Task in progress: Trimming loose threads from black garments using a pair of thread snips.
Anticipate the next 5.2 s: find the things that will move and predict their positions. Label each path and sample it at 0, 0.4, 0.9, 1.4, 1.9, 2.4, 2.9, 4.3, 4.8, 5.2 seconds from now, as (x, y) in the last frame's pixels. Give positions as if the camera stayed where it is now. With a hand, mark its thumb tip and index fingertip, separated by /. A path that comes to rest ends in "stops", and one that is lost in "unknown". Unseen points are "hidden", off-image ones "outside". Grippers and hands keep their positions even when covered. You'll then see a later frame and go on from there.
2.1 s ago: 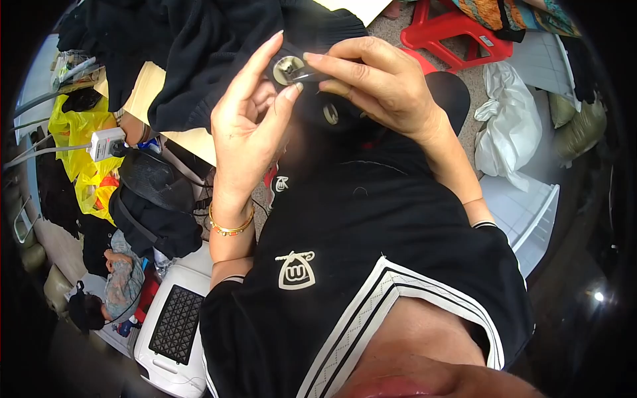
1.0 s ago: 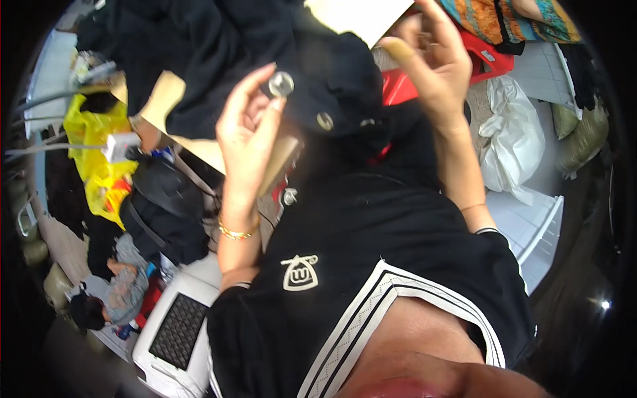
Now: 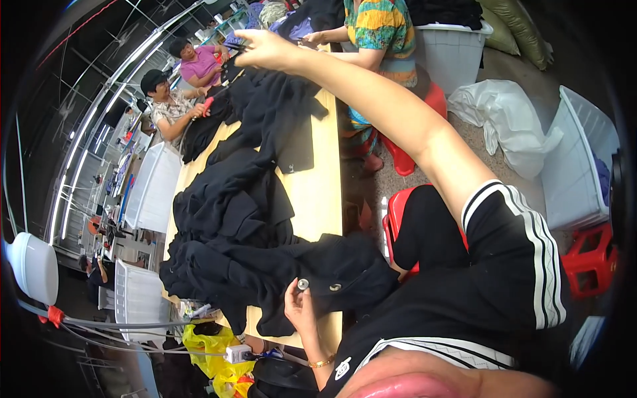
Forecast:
metal thread snips: (237, 46) (282, 138) (340, 256) (337, 274) (325, 265) (319, 270) (313, 280) hidden (310, 275) (311, 275)
black buttoned cardigan: (307, 274) (307, 276) (304, 279) (302, 290) (301, 288) (295, 281) (304, 272) (314, 292) (304, 287) (305, 289)
left hand: (306, 290)/(296, 280) (308, 294)/(298, 286) (298, 289)/(295, 284) (297, 293)/(293, 281) (313, 287)/(303, 282) (307, 286)/(300, 281) (306, 292)/(300, 288) (297, 280)/(295, 279) stops
right hand: (235, 64)/(231, 35) (271, 131)/(258, 109) (328, 274)/(313, 266) (332, 287)/(313, 277) (317, 273)/(307, 270) (316, 278)/(304, 272) (312, 286)/(311, 280) (316, 272)/(305, 263) (316, 276)/(304, 270) (316, 277)/(309, 270)

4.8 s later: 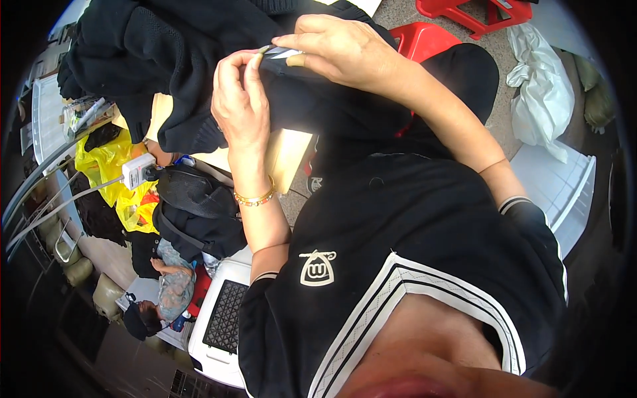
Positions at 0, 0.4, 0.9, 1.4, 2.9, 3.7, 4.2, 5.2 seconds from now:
metal thread snips: (287, 52) (287, 52) (396, 76) (358, 142) (286, 111) (296, 90) (300, 95) (328, 110)
black buttoned cardigan: (264, 70) (266, 72) (307, 76) (282, 98) (279, 106) (280, 107) (286, 122) (286, 117)
left hand: (252, 58)/(251, 57) (256, 60)/(253, 57) (259, 68)/(271, 48) (197, 120)/(203, 100) (286, 126)/(254, 106) (286, 126)/(261, 116) (271, 134)/(252, 124) (271, 121)/(265, 110)
right hand: (296, 57)/(279, 39) (295, 58)/(287, 42) (380, 100)/(380, 74) (365, 143)/(345, 136) (304, 111)/(276, 104) (280, 102)/(252, 98) (289, 118)/(260, 113) (302, 125)/(294, 116)

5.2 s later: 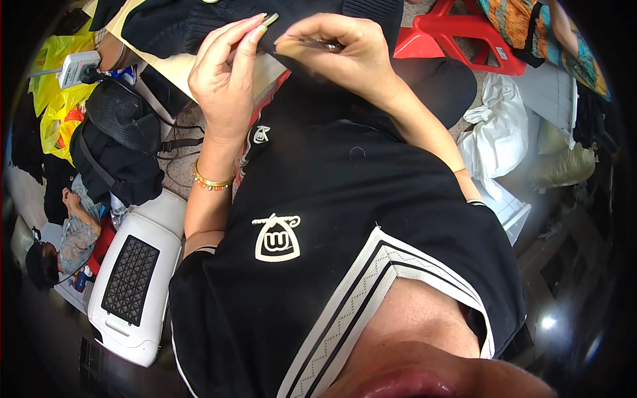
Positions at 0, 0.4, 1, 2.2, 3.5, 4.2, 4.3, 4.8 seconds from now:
metal thread snips: (324, 45) (316, 35) (324, 20) (292, 14) (266, 4) (257, 14) (258, 16) (356, 37)
black buttoned cardigan: (277, 35) (282, 29) (280, 36) (277, 27) (276, 28) (273, 30) (274, 32) (303, 37)
left hand: (258, 33)/(260, 18) (259, 31)/(263, 15) (263, 29)/(292, 10) (258, 21)/(258, 12) (239, 9)/(237, 4) (243, 10)/(243, 7) (241, 12)/(242, 7) (263, 57)/(267, 45)
right hand: (289, 50)/(285, 38) (281, 53)/(289, 23) (292, 23)/(293, 19) (308, 24)/outside (287, 10)/outside (285, 13)/outside (288, 12)/(270, 1) (359, 48)/(347, 23)

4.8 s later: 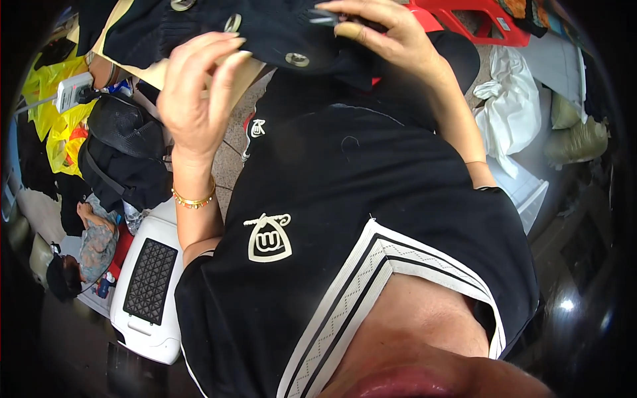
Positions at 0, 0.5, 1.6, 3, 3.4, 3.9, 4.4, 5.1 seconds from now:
metal thread snips: (330, 18) (321, 63) (306, 71) (379, 129) (322, 32) (322, 10) outside (311, 10)
black buttoned cardigan: (274, 28) (282, 39) (276, 43) outside (272, 6) (260, 17) (266, 22) (271, 19)
left hand: (237, 54)/(237, 42) (272, 74)/(271, 64) (267, 75)/(265, 69) outside (252, 16)/outside (292, 71)/(268, 32) (251, 40)/(252, 15) (254, 27)/(265, 13)
right hand: (337, 29)/(318, 5) (333, 74)/(318, 53) (322, 80)/(308, 61) (362, 135)/(338, 92) (306, 39)/(294, 7) (296, 30)/(287, 19) (312, 11)/(293, 9) (325, 18)/outside

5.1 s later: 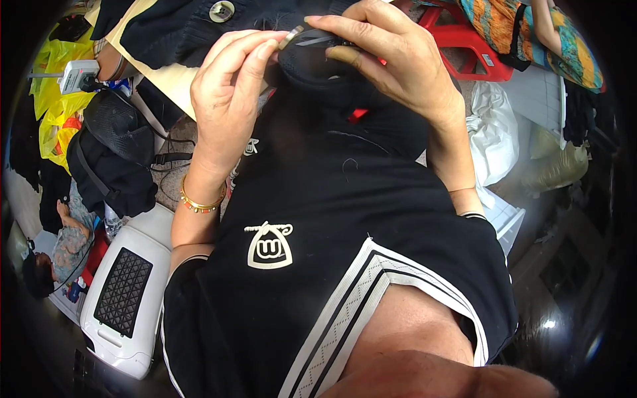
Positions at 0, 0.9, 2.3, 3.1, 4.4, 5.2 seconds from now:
metal thread snips: (323, 39) (318, 34) (370, 40) (460, 134) (292, 30) (251, 18)
black buttoned cardigan: (284, 42) (284, 44) (299, 36) (279, 10) (255, 58) (259, 52)
left hand: (269, 47)/(280, 35) (272, 43)/(276, 35) (227, 35)/(237, 21) outside (208, 42)/(201, 14) (201, 41)/(214, 22)
right hand: (332, 47)/(320, 19) (327, 42)/(311, 15) (344, 44)/(336, 7) (442, 147)/(433, 129) (291, 49)/(269, 15) (268, 22)/(246, 1)

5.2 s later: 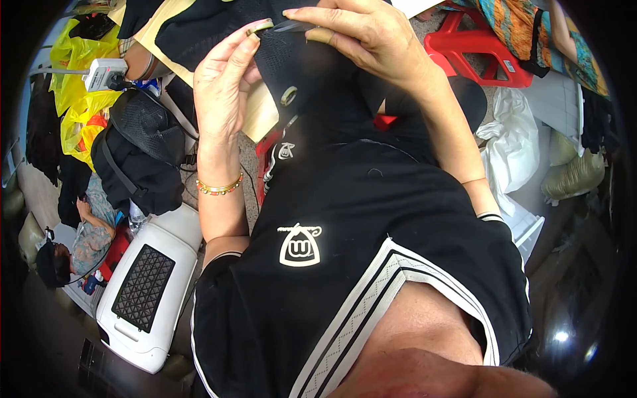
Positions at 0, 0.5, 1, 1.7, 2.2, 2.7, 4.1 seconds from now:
metal thread snips: (299, 26) (293, 29) (287, 30) (283, 28) (262, 17) (415, 56) (393, 44)
black buttoned cardigan: (304, 60) (303, 59) (303, 60) (304, 63) (302, 76) (333, 38) (351, 40)
right hand: (314, 31)/(295, 9) (312, 31)/(291, 12) (309, 31)/(285, 12) (299, 30)/(285, 15) (279, 23)/(273, 11) (392, 68)/(398, 21) (388, 55)/(399, 27)

